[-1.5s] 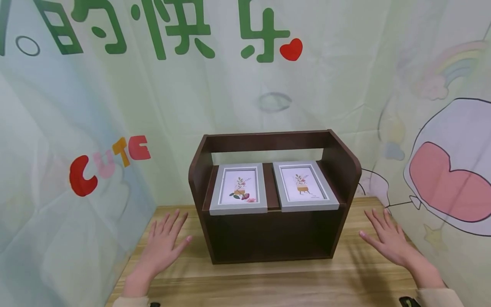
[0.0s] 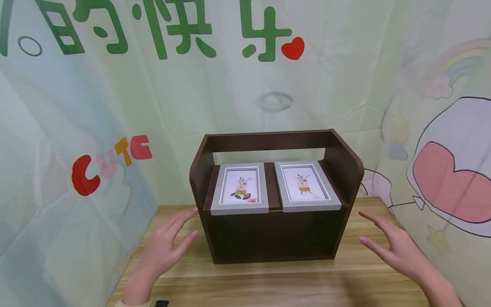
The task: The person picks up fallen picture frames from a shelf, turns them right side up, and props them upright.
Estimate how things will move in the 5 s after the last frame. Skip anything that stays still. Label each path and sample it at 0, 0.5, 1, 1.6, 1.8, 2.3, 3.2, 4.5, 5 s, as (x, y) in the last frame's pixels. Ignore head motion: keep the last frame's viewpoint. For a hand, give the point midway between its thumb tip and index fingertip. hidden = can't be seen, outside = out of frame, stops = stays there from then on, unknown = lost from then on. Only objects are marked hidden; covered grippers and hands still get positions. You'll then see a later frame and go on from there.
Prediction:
left hand: (189, 220) (197, 214) (208, 207) (218, 192) (219, 187) (220, 179) (216, 177) (214, 175) (212, 173)
right hand: (348, 223) (342, 218) (326, 207) (304, 195) (296, 191) (278, 181) (254, 178) (254, 175) (257, 172)

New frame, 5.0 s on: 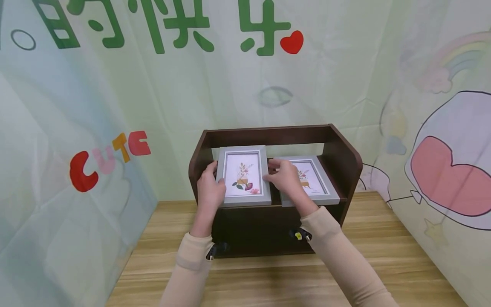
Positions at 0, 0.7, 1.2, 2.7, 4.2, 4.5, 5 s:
gray picture frame with vase and pink flower print: (242, 175) (245, 169) (245, 164) (246, 158) stops
left hand: (211, 169) (212, 166) (212, 162) (214, 161) (217, 168) (220, 172) (225, 178)
right hand: (256, 168) (259, 165) (261, 161) (262, 157) (265, 156) (268, 154) (269, 149)

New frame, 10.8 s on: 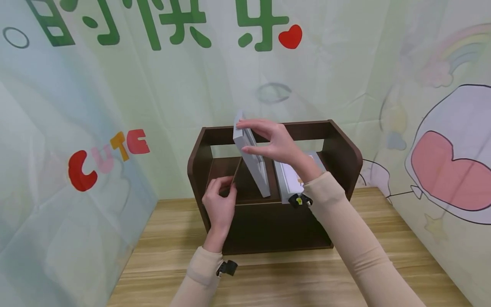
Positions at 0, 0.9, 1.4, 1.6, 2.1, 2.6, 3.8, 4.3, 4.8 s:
gray picture frame with vase and pink flower print: (251, 155) (248, 157) (247, 156) (247, 156) (248, 155) (248, 155) (241, 155) stops
left hand: (225, 180) (216, 179) (216, 179) (217, 179) (231, 173) (242, 172) (224, 168) (214, 164) (211, 160)
right hand: (233, 139) (223, 142) (224, 142) (224, 142) (241, 126) (241, 138) (248, 144) (253, 147) (257, 151)

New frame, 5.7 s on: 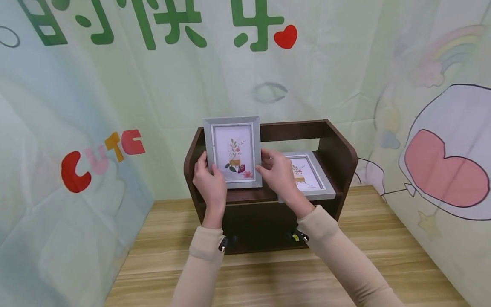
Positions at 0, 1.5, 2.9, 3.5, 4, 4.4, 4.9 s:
gray picture frame with orange vase print: (300, 175) (300, 175) (298, 173) (296, 163) (297, 155) stops
left hand: (202, 157) (267, 174) (270, 175) (265, 169) (265, 166) (262, 163) (263, 162)
right hand: (248, 158) (301, 162) (309, 166) (312, 159) (311, 154) stops

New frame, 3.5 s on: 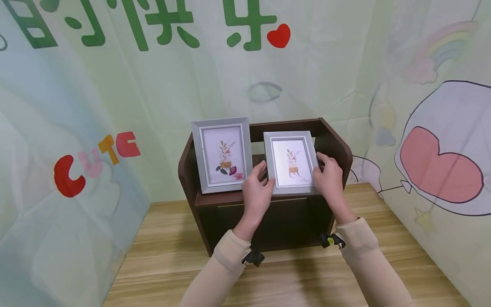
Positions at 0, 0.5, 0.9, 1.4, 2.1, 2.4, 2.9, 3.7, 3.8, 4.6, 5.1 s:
gray picture frame with orange vase print: (292, 163) (292, 155) (291, 152) (292, 151) (294, 151) (294, 150) (293, 149) (292, 148) stops
left hand: (261, 169) (260, 166) (258, 163) (258, 162) (260, 162) (261, 165) (264, 169) (268, 171) (269, 171) (272, 172) (276, 175)
right hand: (307, 158) (307, 153) (306, 152) (306, 152) (307, 151) (306, 151) (308, 149) (301, 130) (299, 127) (278, 128) (278, 130)

